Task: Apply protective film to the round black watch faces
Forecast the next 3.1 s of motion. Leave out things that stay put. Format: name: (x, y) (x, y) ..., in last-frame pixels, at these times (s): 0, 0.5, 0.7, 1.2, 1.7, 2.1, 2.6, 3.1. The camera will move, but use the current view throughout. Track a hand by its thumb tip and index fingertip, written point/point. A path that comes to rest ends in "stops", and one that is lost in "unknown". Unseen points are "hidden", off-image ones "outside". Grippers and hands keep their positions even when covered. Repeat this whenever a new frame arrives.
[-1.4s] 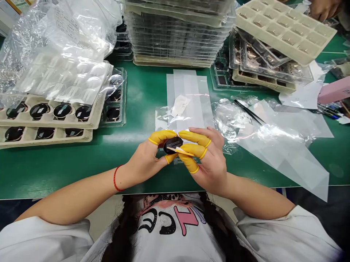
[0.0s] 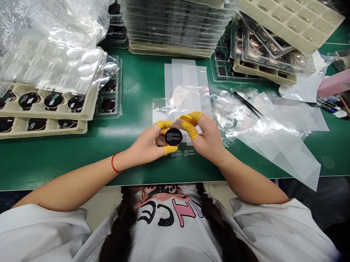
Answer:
round black watch face: (173, 137) (173, 142) (175, 140) (168, 130) (168, 133) outside outside (2, 12)
small white and yellow scraper card: (179, 122) (175, 130) (176, 127) (170, 143) (173, 132) (191, 113) (187, 115) (181, 115)
left hand: (177, 148)/(177, 129) (176, 152)/(177, 137) (177, 152)/(176, 134) (174, 142)/(171, 122) (176, 146)/(179, 127) (27, 26)/outside outside (16, 5)/(11, 10)
right hand: (185, 125)/(181, 124) (180, 133)/(175, 133) (182, 129)/(177, 129) (181, 139)/(169, 142) (180, 133)/(179, 129) (194, 110)/(191, 110) (189, 112)/(187, 112) (184, 115)/(183, 115)

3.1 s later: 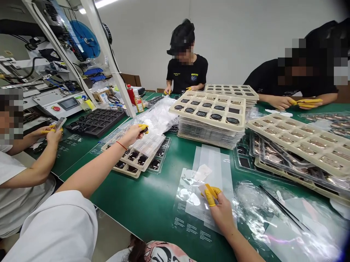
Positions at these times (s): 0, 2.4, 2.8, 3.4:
small white and yellow scraper card: (204, 190) hidden hidden (243, 179)
left hand: (148, 127)/(146, 128) (246, 103)/(236, 98) (244, 100)/(238, 96) (229, 146)/(228, 140)
right hand: (206, 191)/(206, 190) (203, 183)/(205, 186) (208, 184)/(206, 184) (243, 179)/(245, 175)

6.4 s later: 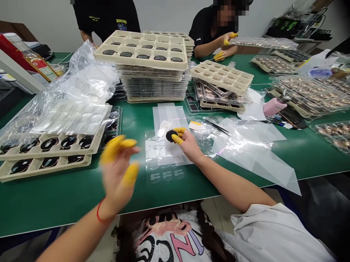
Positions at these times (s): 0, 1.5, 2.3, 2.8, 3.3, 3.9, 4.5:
round black watch face: (171, 135) (151, 142) (153, 146) (152, 143) (154, 145) (157, 152) (157, 153)
small white wiping cloth: (165, 128) (171, 120) (318, 92) (272, 101) (233, 109) (156, 146) (153, 147)
left hand: (144, 154)/(139, 136) (156, 147)/(150, 135) (161, 150)/(153, 139) (159, 145)/(151, 137) (160, 150)/(154, 139) (162, 159)/(158, 143) (161, 159)/(159, 144)
right hand: (171, 135)/(173, 131) (167, 118)/(167, 117) (317, 82)/(312, 85) unknown

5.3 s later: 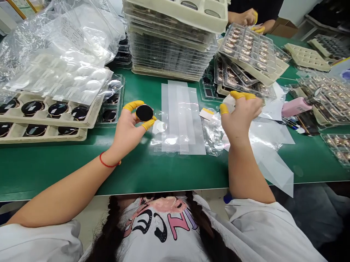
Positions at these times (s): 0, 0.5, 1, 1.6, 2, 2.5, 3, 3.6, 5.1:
round black watch face: (144, 113) (146, 115) (154, 119) (150, 119) (155, 124) (160, 128) (169, 136) stops
small white wiping cloth: (229, 103) (223, 112) stops
clear sheet of printed protective films: (170, 135) (168, 136) (170, 136) (174, 135) (183, 134) (174, 144) (171, 151) stops
round protective film with white print: hidden hidden hidden hidden (188, 123) (192, 113) (170, 136) stops
left hand: (155, 123)/(144, 107) (151, 125)/(144, 109) (163, 128)/(154, 111) (161, 131)/(148, 111) (165, 135)/(154, 116) (169, 139)/(160, 119) (172, 146)/(171, 127) stops
right hand: (217, 102)/(225, 97) (176, 135)/(176, 120) (174, 135)/(175, 120) (188, 127)/(184, 107) (193, 119)/(192, 118) (199, 118)/(200, 120) (174, 129)/(177, 132) stops

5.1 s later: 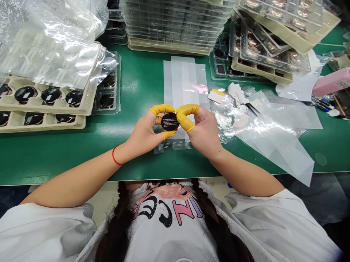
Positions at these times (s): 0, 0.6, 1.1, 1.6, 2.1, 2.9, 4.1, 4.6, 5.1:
round black watch face: (170, 122) (169, 122) (159, 111) (160, 114) (162, 114) (171, 125) hidden hidden hidden
small white and yellow scraper card: (217, 95) (217, 95) (217, 95) (213, 95) (217, 86) (172, 110) (212, 93) stops
clear sheet of printed protective films: (172, 139) (173, 139) (177, 133) (174, 138) (172, 138) (173, 149) (171, 124) (171, 121) (168, 122)
round protective film with white print: (170, 122) (170, 122) (159, 111) (160, 114) (162, 114) (171, 125) hidden hidden hidden
left hand: (176, 133)/(173, 112) (178, 133)/(173, 111) (170, 124)/(161, 101) (170, 124)/(161, 105) (172, 125)/(163, 106) (177, 136)/(174, 118) (165, 114)/(161, 101) (164, 109)/(162, 100) (162, 110)/(163, 103)
right hand: (176, 114)/(179, 116) (176, 114)/(178, 116) (228, 82)/(226, 78) (218, 99)/(217, 93) (216, 92)/(215, 89) (175, 113)/(172, 113) unknown

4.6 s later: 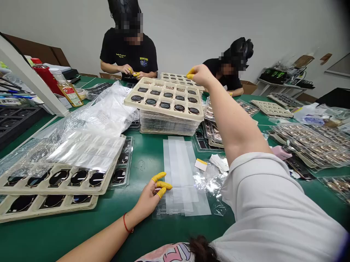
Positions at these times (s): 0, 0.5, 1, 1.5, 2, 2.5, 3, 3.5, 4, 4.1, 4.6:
round black watch face: hidden hidden (166, 195) (174, 204) (172, 199) (171, 196) (170, 197) (168, 195) (170, 196) (169, 197) (168, 192)
small white wiping cloth: (218, 162) (218, 162) (218, 162) (218, 162) (218, 162) (210, 157) (202, 161) (170, 200) (163, 205) (165, 191) (186, 183)
clear sheet of printed protective films: (175, 201) (172, 202) (178, 231) stops
left hand: (168, 186)/(165, 175) (166, 187)/(166, 177) (174, 203)/(171, 180) (180, 222)/(174, 180) (179, 212)/(174, 189) (178, 208)/(171, 188) (178, 208)/(170, 187) (176, 209)/(170, 186) (173, 209)/(171, 189) (175, 208)/(171, 188) (177, 204)/(167, 182)
right hand: (189, 79)/(187, 77) (175, 83)/(180, 81) (171, 193)/(163, 198) (176, 201)/(172, 196) (209, 177)/(208, 174) (211, 158)/(211, 157) (205, 164)/(204, 163) (173, 198)/(167, 198) (169, 203)/(165, 204) (169, 194)/(166, 193) (188, 183)/(188, 181)

